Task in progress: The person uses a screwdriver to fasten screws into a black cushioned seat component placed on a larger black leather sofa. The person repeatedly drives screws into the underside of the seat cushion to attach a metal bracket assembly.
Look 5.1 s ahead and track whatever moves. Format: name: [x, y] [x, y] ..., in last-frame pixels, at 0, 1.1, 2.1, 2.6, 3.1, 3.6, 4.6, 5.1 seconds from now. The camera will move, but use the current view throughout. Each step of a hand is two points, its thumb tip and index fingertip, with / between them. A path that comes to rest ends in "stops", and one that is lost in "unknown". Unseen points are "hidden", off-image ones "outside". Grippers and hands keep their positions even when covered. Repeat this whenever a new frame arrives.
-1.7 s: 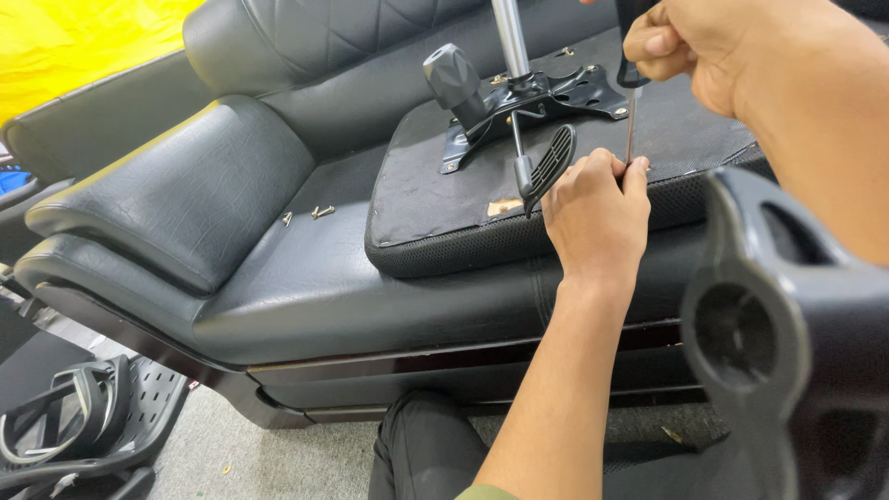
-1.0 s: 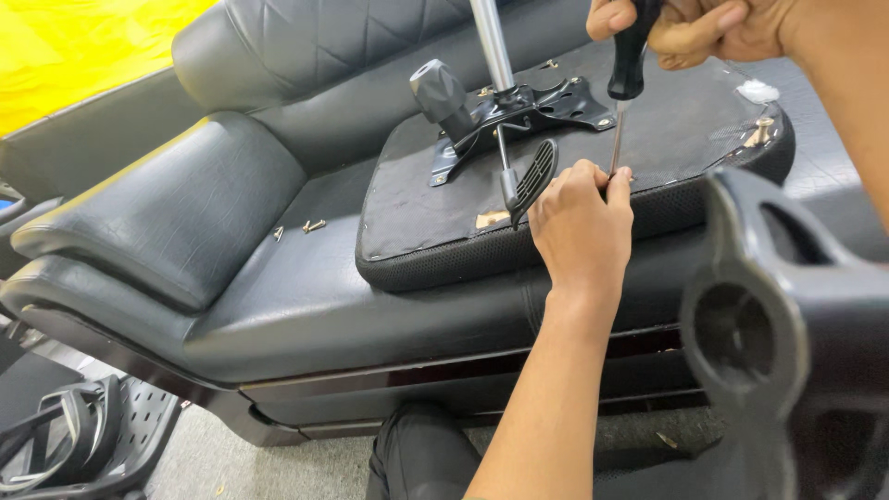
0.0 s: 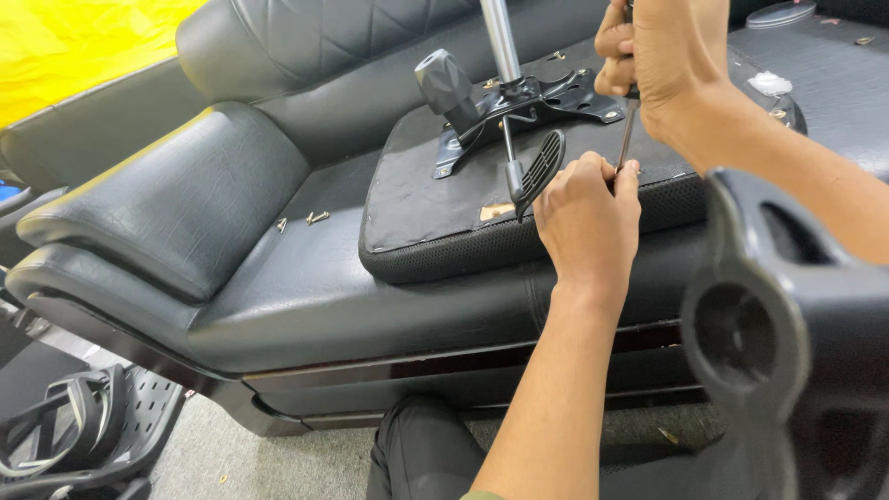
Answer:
black-handled screwdriver: [635, 81] [586, 82] [620, 75] [628, 80] [627, 76] [618, 79] [634, 76] [607, 74]
right hand: outside/[637, 20] outside/[564, 39] outside/[604, 17] outside/[627, 49] outside/[640, 64] outside/[595, 39] outside/[640, 51] outside/[600, 86]

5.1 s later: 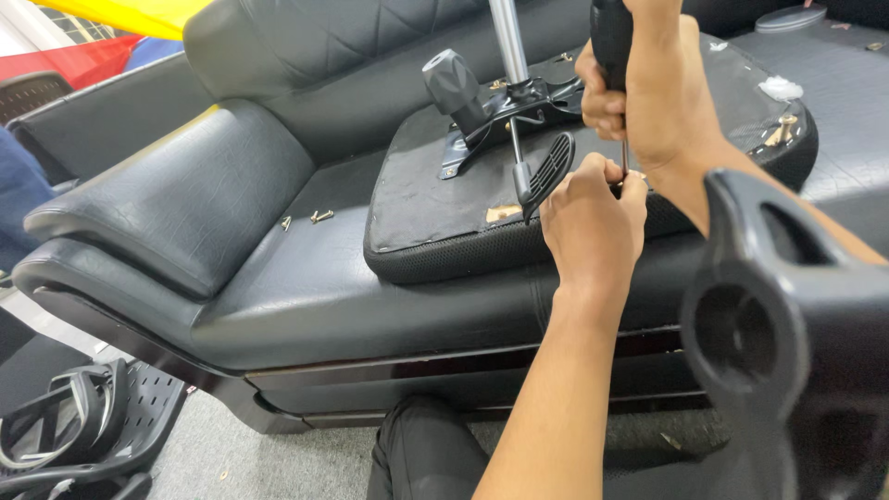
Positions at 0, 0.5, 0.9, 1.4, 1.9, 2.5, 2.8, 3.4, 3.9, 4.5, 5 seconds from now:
black-handled screwdriver: [617, 76] [638, 62] [645, 60] [638, 76] [622, 54] [642, 59] [607, 71] [623, 79] [597, 68] [619, 63] [639, 59]
right hand: outside/[609, 88] outside/[658, 87] outside/[669, 64] outside/[627, 7] outside/[613, 42] outside/[638, 48] outside/[602, 80] [586, 49]/[594, 82] [551, 80]/[586, 106] [565, 67]/[627, 89] outside/[627, 12]

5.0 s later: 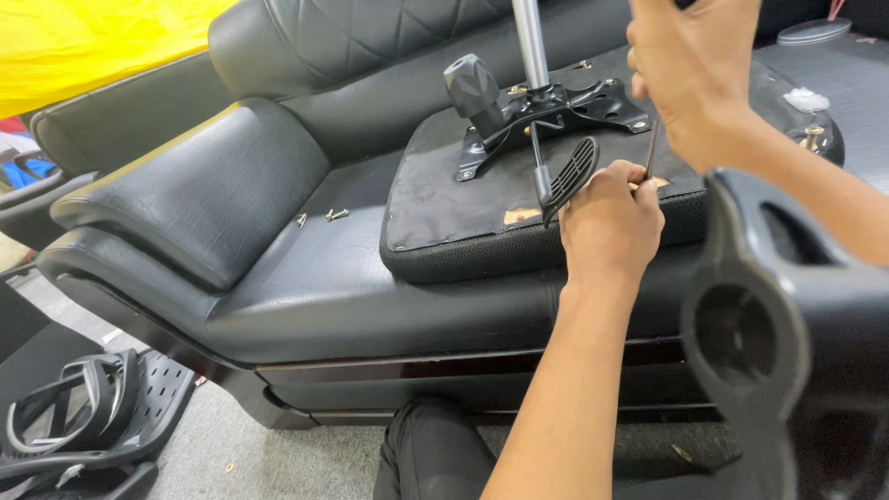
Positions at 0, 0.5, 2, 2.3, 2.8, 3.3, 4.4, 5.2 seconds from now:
black-handled screwdriver: [665, 69] [643, 62] [680, 68] [689, 69] [689, 67] [687, 66] [626, 84] [649, 80]
right hand: outside/[656, 23] outside/[641, 53] outside/[668, 35] outside/[687, 43] outside/[683, 53] outside/[684, 52] outside/[603, 50] outside/[635, 55]

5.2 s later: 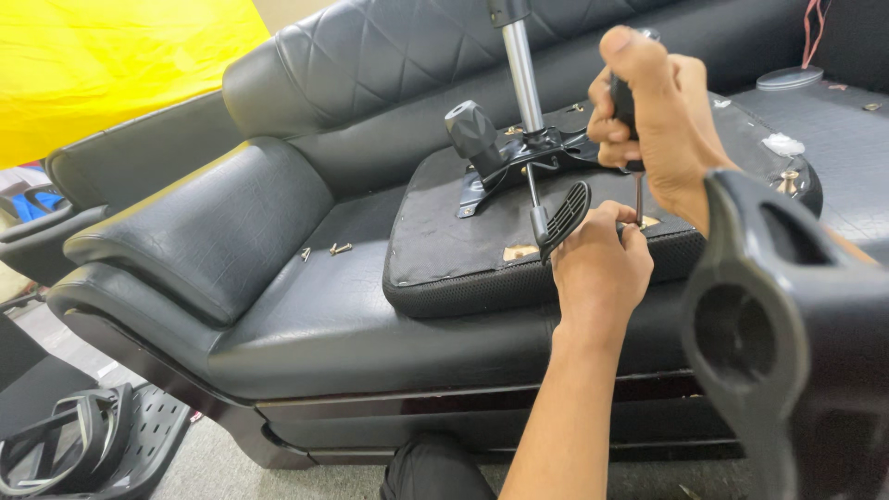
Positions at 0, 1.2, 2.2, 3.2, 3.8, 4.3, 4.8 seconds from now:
black-handled screwdriver: [632, 128] [640, 128] [649, 117] [869, 52] [864, 49] [864, 55] [855, 58]
left hand: [632, 224]/[629, 220] [628, 226]/[624, 214] [632, 223]/[625, 222] [787, 196]/[757, 171] [771, 183]/[755, 167] [762, 195]/[756, 176] [763, 198]/[748, 185]
right hand: [617, 36]/[619, 105] [670, 16]/[620, 117] outside/[638, 107] outside outside/[877, 49] outside/[870, 61] outside/[865, 73]

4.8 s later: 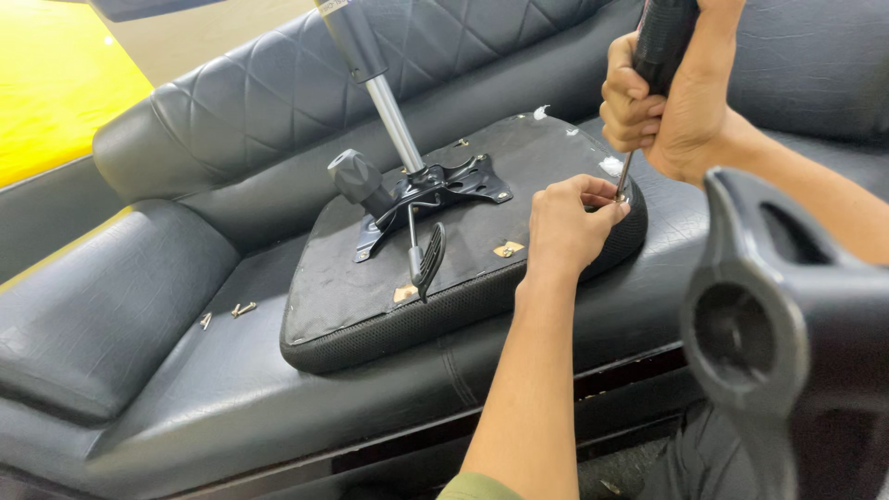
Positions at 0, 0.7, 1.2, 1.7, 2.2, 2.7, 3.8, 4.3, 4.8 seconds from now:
black-handled screwdriver: [651, 89] [662, 100] [672, 92] [660, 97] [674, 107] [659, 112] [664, 98] [706, 88] [648, 107]
left hand: [622, 207]/[610, 195] [622, 205]/[622, 200] [636, 201]/[623, 196] [638, 197]/[620, 199] [641, 206]/[625, 205] [639, 203]/[620, 205] [628, 209]/[620, 194] [629, 211]/[633, 197] [639, 198]/[636, 183]
right hand: outside/[666, 99] outside/[654, 112] outside/[694, 110] outside/[667, 49] [672, 26]/[678, 73] [659, 22]/[651, 102] outside/[661, 53] outside/[729, 85] [673, 13]/[626, 79]

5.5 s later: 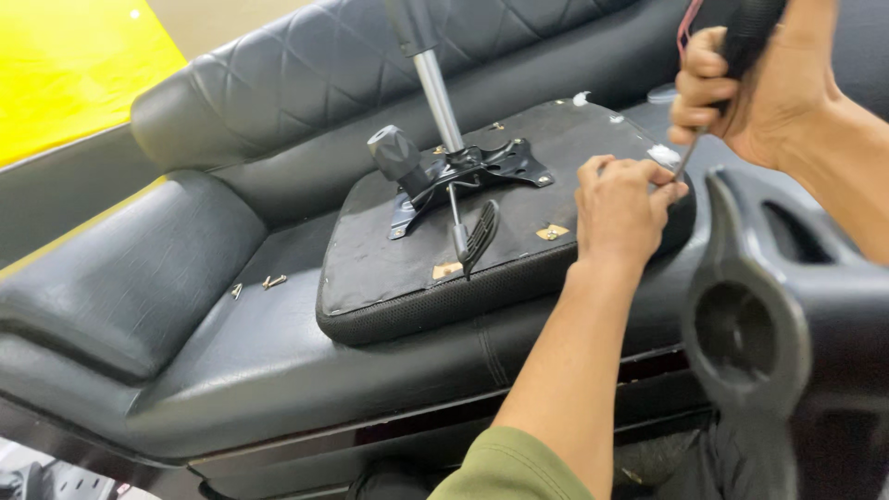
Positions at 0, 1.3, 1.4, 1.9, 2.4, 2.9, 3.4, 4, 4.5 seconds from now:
black-handled screwdriver: [726, 81] [718, 84] [721, 82] [694, 93] [718, 88] [714, 87] [718, 86] [725, 90] [662, 102]
left hand: [685, 187]/[667, 178] [691, 196]/[674, 195] [689, 198]/[673, 198] [691, 195]/[673, 198] [691, 196]/[674, 197] [685, 197]/[668, 200] [687, 201]/[669, 205] [670, 200]/[667, 190] [637, 217]/[631, 202]
right hand: outside/[735, 79] outside/[729, 20] outside/[722, 7] outside/[697, 49] outside/[728, 23] outside/[708, 27] outside/[728, 65] [733, 4]/[740, 52] [656, 52]/[689, 80]

